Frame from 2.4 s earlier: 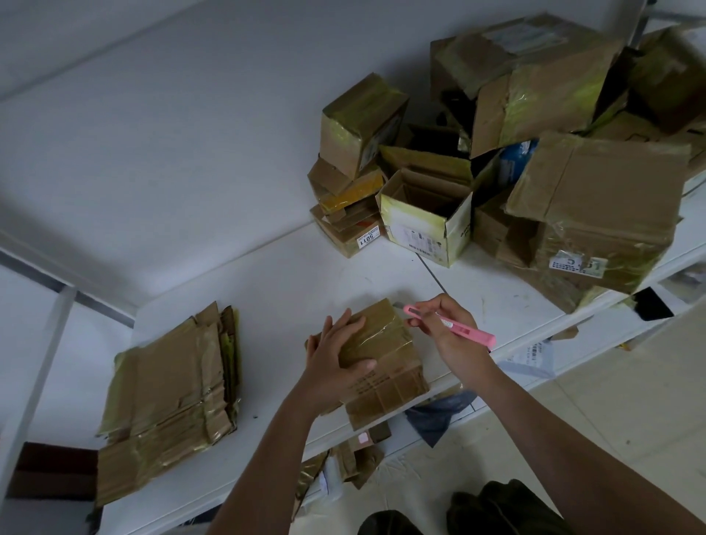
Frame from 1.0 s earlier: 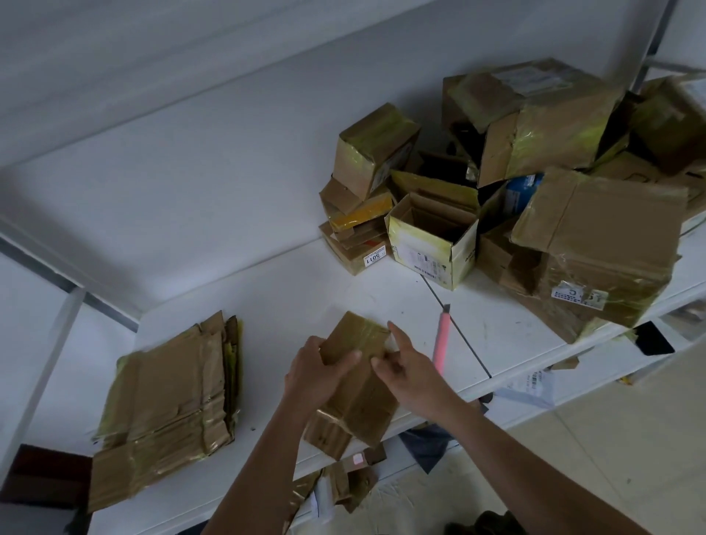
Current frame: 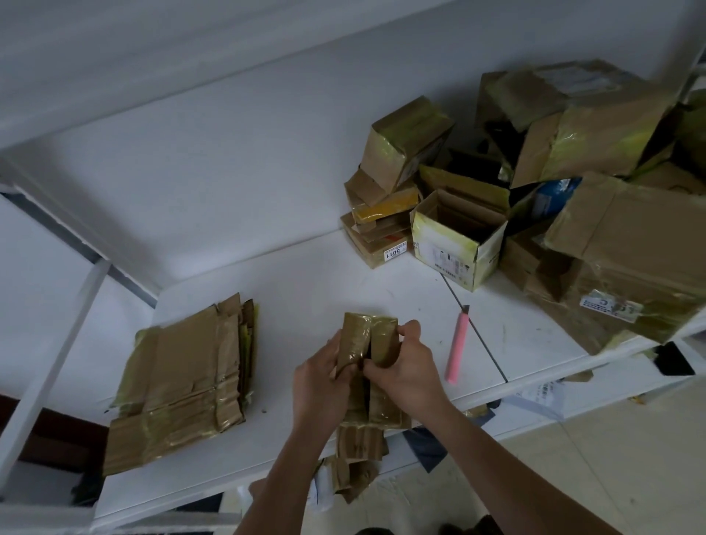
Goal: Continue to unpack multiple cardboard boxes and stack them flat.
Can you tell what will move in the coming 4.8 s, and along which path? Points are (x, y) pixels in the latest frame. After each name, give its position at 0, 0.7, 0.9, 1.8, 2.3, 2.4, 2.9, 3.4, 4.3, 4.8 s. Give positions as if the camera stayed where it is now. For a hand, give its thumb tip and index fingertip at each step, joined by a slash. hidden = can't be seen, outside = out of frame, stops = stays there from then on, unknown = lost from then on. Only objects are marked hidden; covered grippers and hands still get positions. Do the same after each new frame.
small brown taped cardboard box: (370, 375) (373, 356) (366, 361) (358, 372) (362, 360) (364, 359) (368, 353) (366, 353) (361, 347) (360, 344)
pink utility knife: (458, 344) (458, 344) (458, 344) (458, 344) (458, 344) (462, 352) (454, 354) (514, 331) (450, 368) (478, 371)
left hand: (352, 365)/(360, 328) (341, 351)/(335, 306) (337, 355)/(334, 314) (344, 359)/(329, 333) (344, 373)/(348, 339) (346, 371)/(349, 338) (366, 364)/(367, 336) (374, 378)/(382, 348) (376, 369)/(378, 337) (378, 366)/(377, 335)
right hand: (361, 362)/(391, 332) (404, 353)/(388, 330) (395, 360)/(379, 335) (366, 365)/(372, 327) (449, 354)/(440, 319) (460, 373)/(458, 335) (471, 354)/(461, 331) (484, 329)/(485, 332) (415, 362)/(417, 360) (437, 358)/(439, 360)

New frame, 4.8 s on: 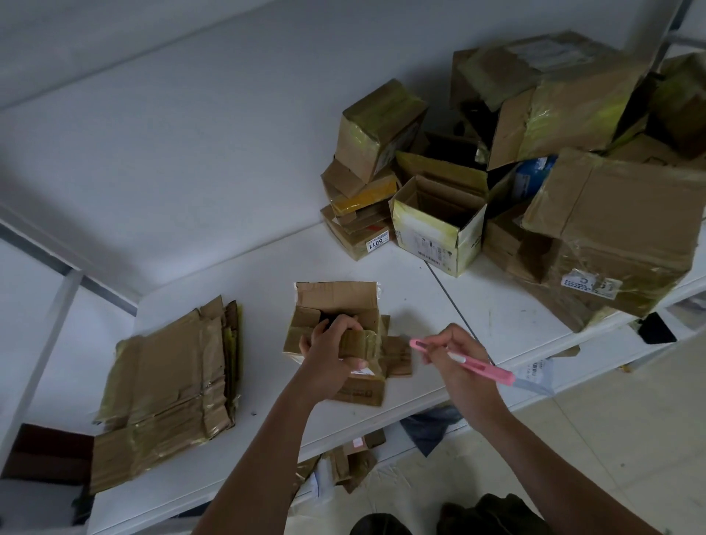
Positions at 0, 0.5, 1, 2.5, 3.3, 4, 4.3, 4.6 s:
small brown taped cardboard box: (345, 340) (352, 331) (350, 342) (344, 306) (330, 334) (342, 375) (331, 376) (323, 366)
pink utility knife: (461, 361) (453, 341) stops
left hand: (364, 360)/(362, 330) (344, 358)/(367, 317) (339, 343)/(348, 328) (318, 298)/(327, 276) (279, 381)/(276, 340) (306, 401)/(298, 401) (334, 393)/(319, 358) (320, 382)/(288, 379)
right hand: (423, 348)/(425, 351) (460, 345)/(442, 308) (367, 329)/(358, 308) (392, 292)/(395, 294) (400, 334)/(375, 307) (362, 393)/(362, 357) (361, 379)/(353, 349) (337, 381)/(349, 359)

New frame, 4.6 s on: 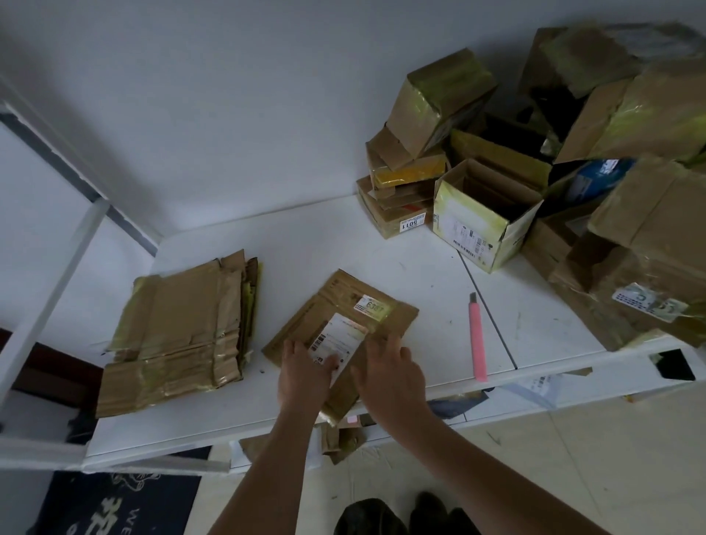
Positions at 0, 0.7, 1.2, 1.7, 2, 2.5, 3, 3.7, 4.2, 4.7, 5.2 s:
small brown taped cardboard box: (342, 336) (314, 303) (311, 296) (319, 301) stops
pink utility knife: (477, 336) (477, 336) (477, 336) (477, 336) (477, 336) (477, 336) (477, 336) (477, 336) (477, 336) (501, 359) (503, 363)
medium brown taped cardboard box: (653, 243) (653, 243) (653, 243) (653, 243) (666, 247) (609, 234) (401, 305) (424, 326) (421, 329) (421, 327) (427, 329)
left hand: (333, 353)/(301, 344) (310, 350)/(294, 317) (331, 340)/(334, 308) (599, 237)/(567, 220) (662, 211)/(605, 185) (556, 257)/(551, 237) (422, 369)/(411, 370) (435, 326)/(416, 320) (423, 315)/(411, 313) (427, 318)/(409, 315) (431, 318)/(419, 316)
right hand: (353, 354)/(368, 335) (336, 333)/(340, 304) (403, 326)/(402, 278) outside outside outside (480, 301)/(467, 249) (481, 284)/(458, 269) (498, 362)/(474, 319) (524, 340)/(511, 334) (521, 341)/(511, 335)

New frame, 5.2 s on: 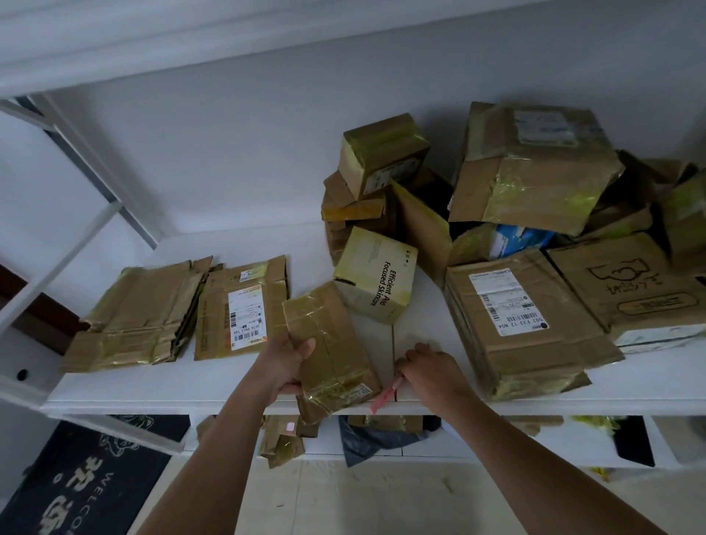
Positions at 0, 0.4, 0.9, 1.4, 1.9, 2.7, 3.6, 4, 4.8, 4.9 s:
pink utility knife: (386, 393) (406, 383) (417, 311) (348, 309) (335, 313) (361, 348) (434, 408) (469, 367) (454, 373) (454, 376)
medium brown taped cardboard box: (331, 350) (334, 358) (343, 361) (342, 359) (338, 363) (337, 360) (339, 373) stops
left hand: (314, 338)/(309, 334) (320, 346)/(313, 343) (331, 352)/(314, 357) (325, 358)/(320, 361) (326, 355)/(316, 358) (326, 355)/(317, 362) (342, 360)/(312, 308) (354, 349)/(341, 317) (371, 379)/(340, 325) (371, 380)/(340, 325)
right hand: (409, 376)/(405, 370) (424, 357)/(414, 353) (398, 303)/(404, 300) (328, 306)/(331, 312) (317, 305)/(325, 313) (341, 339)/(354, 352) (415, 373)/(416, 385) (447, 341)/(439, 340) (430, 347)/(427, 359) (430, 352)/(427, 366)

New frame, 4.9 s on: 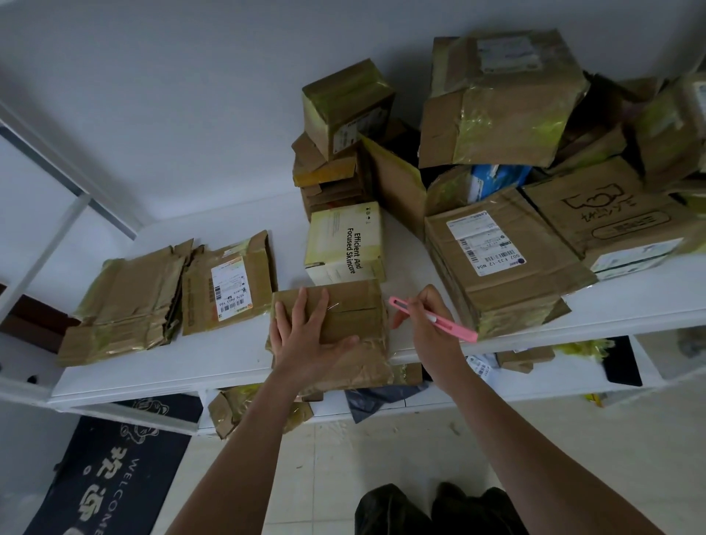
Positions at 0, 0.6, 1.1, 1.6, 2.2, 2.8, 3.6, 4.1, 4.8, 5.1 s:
pink utility knife: (432, 318) (456, 342) (394, 288) (409, 273) (372, 271) (419, 279) (409, 279) (421, 289) (407, 304) (383, 309)
medium brown taped cardboard box: (332, 332) (332, 333) (330, 334) (347, 313) (337, 314) (338, 326) (339, 327) (338, 327) (326, 327) (313, 336)
left hand: (358, 334)/(323, 286) (357, 330)/(324, 286) (333, 324)/(261, 306) (334, 303)/(323, 268) (362, 321)/(299, 276) (350, 343)/(323, 277) (352, 339)/(325, 275) (351, 339)/(323, 275) (342, 312)/(294, 291) (308, 303)/(291, 315)
right hand: (410, 299)/(408, 313) (426, 325)/(427, 340) (373, 269)/(375, 276) (392, 254)/(394, 262) (363, 261)/(365, 266) (404, 274)/(401, 283) (395, 274)/(392, 286) (403, 287)/(405, 299) (400, 293)/(401, 293) (403, 301)/(401, 269)

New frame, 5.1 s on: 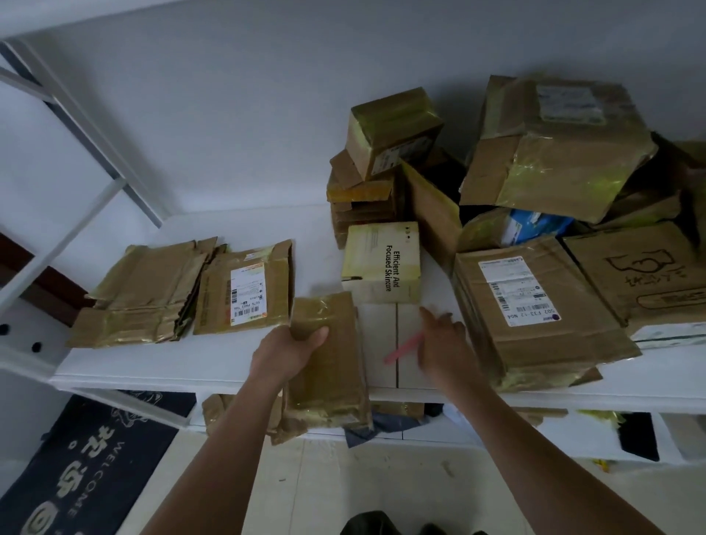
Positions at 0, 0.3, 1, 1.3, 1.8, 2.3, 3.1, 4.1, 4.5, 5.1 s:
pink utility knife: (406, 347) (421, 335) stops
medium brown taped cardboard box: (325, 360) (332, 363) (342, 358) (345, 362) (329, 359) (321, 372) (292, 350) (278, 357) (285, 311) (280, 317)
left hand: (326, 325)/(305, 333) (325, 339)/(321, 354) (316, 341)/(309, 357) (325, 340)/(299, 326) (301, 332)/(309, 341) (289, 321)/(305, 314) (262, 343)/(241, 339) (222, 394)/(224, 365) (201, 369)/(209, 352) (256, 324)/(209, 309)
right hand: (423, 337)/(425, 302) (332, 344)/(343, 305) (361, 329)/(353, 318) (368, 353)/(377, 333) (369, 374)/(371, 356) (342, 339)/(359, 285) (359, 318)/(364, 344) (368, 281)/(351, 314) (356, 284)/(353, 283) (342, 274)/(332, 273)

